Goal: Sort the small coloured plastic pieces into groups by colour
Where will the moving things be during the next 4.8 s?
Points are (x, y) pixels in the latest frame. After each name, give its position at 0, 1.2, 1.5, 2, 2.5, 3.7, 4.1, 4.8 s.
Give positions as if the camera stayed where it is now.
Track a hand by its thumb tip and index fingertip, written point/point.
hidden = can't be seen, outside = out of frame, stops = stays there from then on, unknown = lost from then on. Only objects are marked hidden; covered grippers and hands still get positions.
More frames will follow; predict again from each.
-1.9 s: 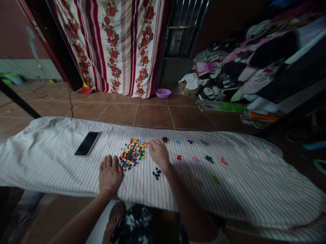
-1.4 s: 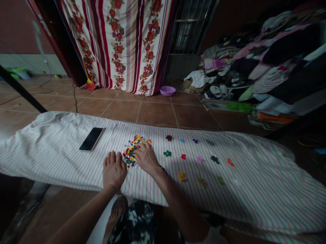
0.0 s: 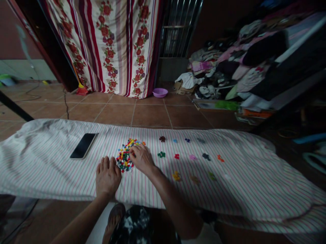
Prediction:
small brown plastic piece: (130, 151) (165, 140) (165, 140) (163, 139) (163, 139) (163, 139) (163, 139) hidden
small black plastic piece: hidden hidden hidden hidden hidden hidden (127, 151) (152, 159)
right hand: (131, 153)/(130, 153) (167, 143)/(163, 140) (168, 143)/(164, 139) (167, 141)/(163, 137) (135, 156)/(127, 155) (128, 153)/(126, 153) (128, 152)/(127, 153) (154, 160)/(152, 162)

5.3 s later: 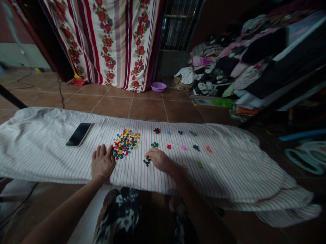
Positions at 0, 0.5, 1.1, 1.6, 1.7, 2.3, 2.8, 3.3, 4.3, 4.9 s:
right hand: (151, 156)/(144, 157) (146, 163)/(143, 158) (143, 170)/(143, 162) (145, 168)/(144, 164) (145, 168)/(144, 163) (148, 167)/(145, 162) (151, 165)/(145, 162) (147, 165)/(144, 159) (123, 147)/(121, 147) (122, 146)/(120, 146)

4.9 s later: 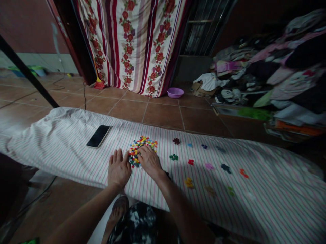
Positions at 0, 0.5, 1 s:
small dark plastic piece: hidden (145, 151) (171, 150)
right hand: (139, 154)/(137, 154) (147, 154)/(144, 154) (172, 153)/(168, 152)

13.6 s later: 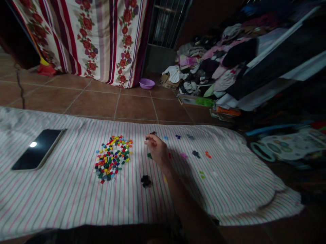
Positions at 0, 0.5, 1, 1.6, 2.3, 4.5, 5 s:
small black plastic piece: (146, 139) (150, 165) (149, 177) (149, 179) hidden hidden hidden
small dark plastic piece: hidden hidden hidden hidden hidden (104, 162) (111, 159)
right hand: (148, 141)/(145, 138) (153, 166)/(148, 166) (153, 178)/(148, 180) (149, 165)/(143, 165) (115, 168)/(108, 168) (107, 163)/(104, 164) (113, 161)/(108, 159)

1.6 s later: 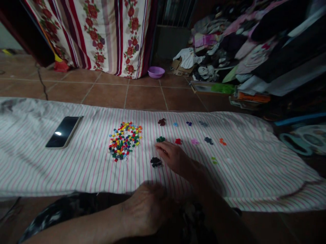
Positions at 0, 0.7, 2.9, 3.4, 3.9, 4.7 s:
small dark plastic piece: hidden hidden (117, 145) (123, 142) (130, 139) (158, 145)
left hand: (169, 213)/(166, 212) (151, 193)/(155, 185) unknown
right hand: (159, 149)/(153, 149) (127, 150)/(121, 150) (119, 146)/(117, 147) (125, 144)/(121, 142) (132, 140)/(129, 140) (159, 147)/(155, 144)

